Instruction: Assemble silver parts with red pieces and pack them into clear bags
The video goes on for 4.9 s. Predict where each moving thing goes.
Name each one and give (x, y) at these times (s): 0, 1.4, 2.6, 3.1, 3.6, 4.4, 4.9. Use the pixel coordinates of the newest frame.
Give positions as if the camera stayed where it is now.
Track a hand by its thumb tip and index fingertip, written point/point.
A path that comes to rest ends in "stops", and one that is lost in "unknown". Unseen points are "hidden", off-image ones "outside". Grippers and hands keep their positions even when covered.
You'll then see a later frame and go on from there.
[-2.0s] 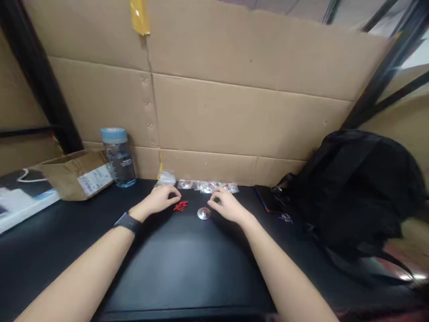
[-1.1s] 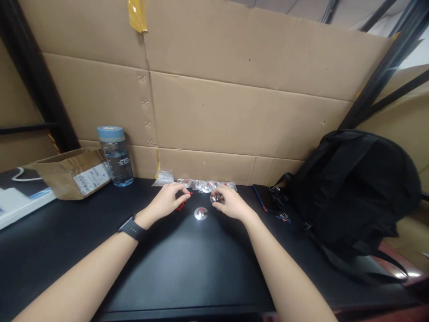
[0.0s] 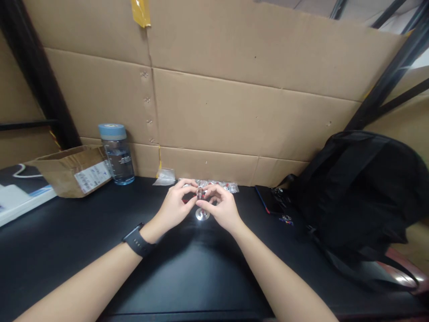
silver disc with red loop: (202, 215) (202, 215) (202, 203) (202, 205) (204, 201) (208, 198) (214, 192)
silver disc: (201, 194) (200, 208) (199, 202) (200, 205) (202, 201) (206, 198) (212, 192)
red loop piece: (198, 195) (201, 204) (195, 199) (196, 200) (197, 202) (202, 200) hidden
small clear bag: hidden hidden hidden hidden hidden (165, 180) (177, 177)
left hand: (198, 195)/(201, 195) (203, 207)/(202, 211) (199, 199)/(198, 201) (199, 203)/(198, 205) (183, 190)/(182, 192) (164, 188)/(167, 187) (175, 183)/(179, 179)
right hand: (197, 203)/(206, 199) (205, 199)/(206, 206) (201, 200)/(205, 203) (201, 202)/(198, 195) (201, 210)/(201, 196) (204, 207)/(204, 193) (208, 201)/(209, 189)

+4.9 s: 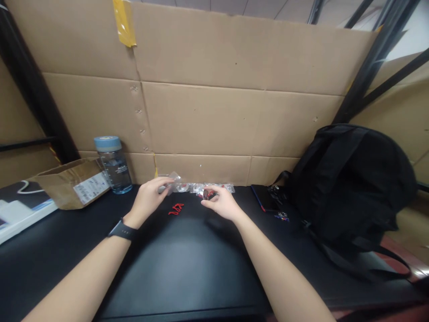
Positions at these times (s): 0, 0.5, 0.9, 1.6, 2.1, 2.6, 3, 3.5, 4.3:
silver disc with red loop: (208, 194) (216, 190) (212, 214) (206, 216) (204, 211) (204, 209) hidden hidden hidden
silver disc: (206, 194) (214, 190) (211, 215) (205, 217) (203, 212) (202, 210) hidden hidden hidden
small clear bag: (172, 182) (209, 214) (199, 210) (195, 209) (194, 205) (198, 208) (202, 212) (201, 212) (199, 205)
left hand: (170, 187)/(174, 184) (203, 231)/(198, 232) (200, 236)/(209, 221) (196, 242)/(209, 228) (193, 242)/(205, 223) (195, 244)/(206, 224) (199, 241)/(205, 229) (185, 217)/(198, 212) (191, 207)/(195, 197)
right hand: (202, 203)/(203, 191) (208, 196)/(209, 184) (212, 224)/(213, 214) (209, 225)/(206, 215) (205, 217)/(206, 211) (201, 215)/(208, 204) (204, 205)/(208, 201) (200, 210)/(201, 207) (208, 207)/(203, 193)

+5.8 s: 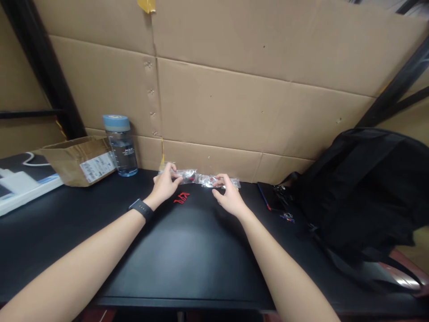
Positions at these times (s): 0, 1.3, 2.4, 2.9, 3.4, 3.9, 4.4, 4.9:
silver disc: hidden (222, 199) (203, 187) stops
red loop piece: hidden (185, 201) (198, 187) hidden hidden hidden hidden hidden
left hand: (181, 178)/(177, 172) (187, 197)/(186, 199) (203, 187)/(205, 189) (203, 188)/(203, 190) stops
right hand: (215, 191)/(216, 180) (221, 204)/(219, 197) (203, 196)/(205, 184) (202, 196)/(205, 184) (200, 197)/(204, 186) (201, 194)/(205, 186) (201, 195)/(205, 185) (202, 193)/(205, 191)

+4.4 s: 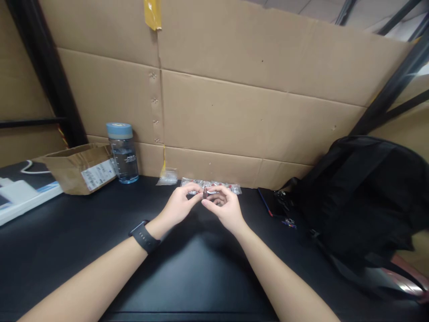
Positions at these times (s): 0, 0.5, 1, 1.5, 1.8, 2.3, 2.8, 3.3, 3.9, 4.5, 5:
silver disc: (205, 194) (205, 196) (204, 197) (205, 198) (207, 199) (201, 206) (207, 213) stops
red loop piece: hidden hidden hidden (202, 197) (203, 200) (206, 205) (212, 208) (213, 208) (213, 208) hidden hidden
silver disc: hidden hidden hidden hidden hidden hidden hidden (222, 207) (219, 197) (204, 194) (203, 194)
red loop piece: hidden hidden hidden hidden hidden hidden (185, 208) (187, 208) (197, 198) (200, 194) (201, 194)
left hand: (205, 193)/(205, 196) (205, 195)/(205, 198) (203, 193)/(203, 196) (201, 189)/(204, 190) (209, 206)/(207, 198) (202, 213)/(204, 202) (185, 204)/(187, 205) (188, 205)/(188, 209) (197, 200)/(198, 199) (203, 195)/(204, 196) (201, 196)/(203, 196)
right hand: (204, 202)/(208, 192) (205, 200)/(208, 198) (211, 192)/(205, 196) (207, 199)/(206, 203) (209, 200)/(208, 204) (209, 203)/(208, 207) (211, 208)/(212, 212) (224, 214)/(219, 201) (221, 204)/(218, 192) (203, 203)/(207, 192) (203, 202)/(207, 196)

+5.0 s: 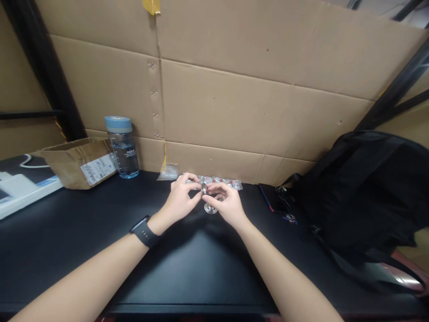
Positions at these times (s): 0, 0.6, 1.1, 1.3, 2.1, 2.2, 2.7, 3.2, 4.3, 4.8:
silver disc: (210, 207) (210, 207) (210, 207) (210, 207) (209, 196) (209, 196) (208, 195) (215, 192) (221, 198) (224, 209)
red loop piece: hidden hidden hidden hidden hidden hidden (212, 197) (219, 193) (224, 197) (227, 208)
silver disc: (204, 190) (204, 194) (205, 203) (198, 205) (206, 196) (206, 196) (206, 194) (213, 192) (219, 198) (222, 210)
red loop piece: (202, 190) (205, 191) (207, 196) (201, 202) (202, 194) (202, 194) hidden hidden hidden hidden
small clear bag: hidden hidden hidden hidden hidden hidden hidden (168, 175) (213, 215) (208, 204)
left hand: (202, 191)/(204, 192) (205, 195)/(203, 196) (208, 201)/(207, 207) (202, 202)/(202, 203) (206, 195)/(206, 197) (206, 194)/(205, 196) (207, 194)/(206, 197) (162, 181)/(162, 180) (208, 226)/(206, 228) (208, 231)/(217, 220)
right hand: (204, 198)/(208, 191) (208, 193)/(208, 195) (209, 195)/(207, 198) (210, 200)/(209, 192) (210, 193)/(210, 196) (210, 194)/(211, 192) (206, 205)/(207, 188) (210, 202)/(212, 187) (217, 210)/(218, 195) (222, 224)/(225, 216)

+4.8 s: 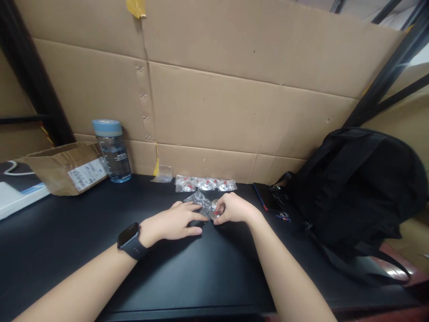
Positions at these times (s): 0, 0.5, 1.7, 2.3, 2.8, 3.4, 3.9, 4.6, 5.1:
silver disc: (217, 209) (208, 211) (204, 202) hidden hidden hidden hidden hidden hidden
silver disc: (215, 210) (206, 212) (202, 203) hidden hidden hidden hidden hidden hidden
small clear bag: (200, 205) (197, 204) (201, 210) (201, 212) (202, 198) (199, 196) (193, 195) (195, 191) (195, 191)
red loop piece: hidden hidden hidden hidden hidden hidden hidden (177, 206) (181, 197)
left hand: (200, 232)/(210, 221) (198, 237)/(210, 224) (193, 234)/(202, 230) (190, 209)/(196, 208) (192, 200)/(190, 199) (192, 202)/(197, 190) (190, 196)/(192, 189) (177, 204)/(177, 206) (184, 196)/(184, 200)
right hand: (215, 225)/(218, 217) (211, 219)/(206, 211) (204, 203)/(204, 197) (213, 210)/(207, 207) (209, 202)/(209, 192) (207, 201)/(203, 195) (201, 209)/(197, 208) (217, 210)/(214, 199) (214, 215)/(211, 201)

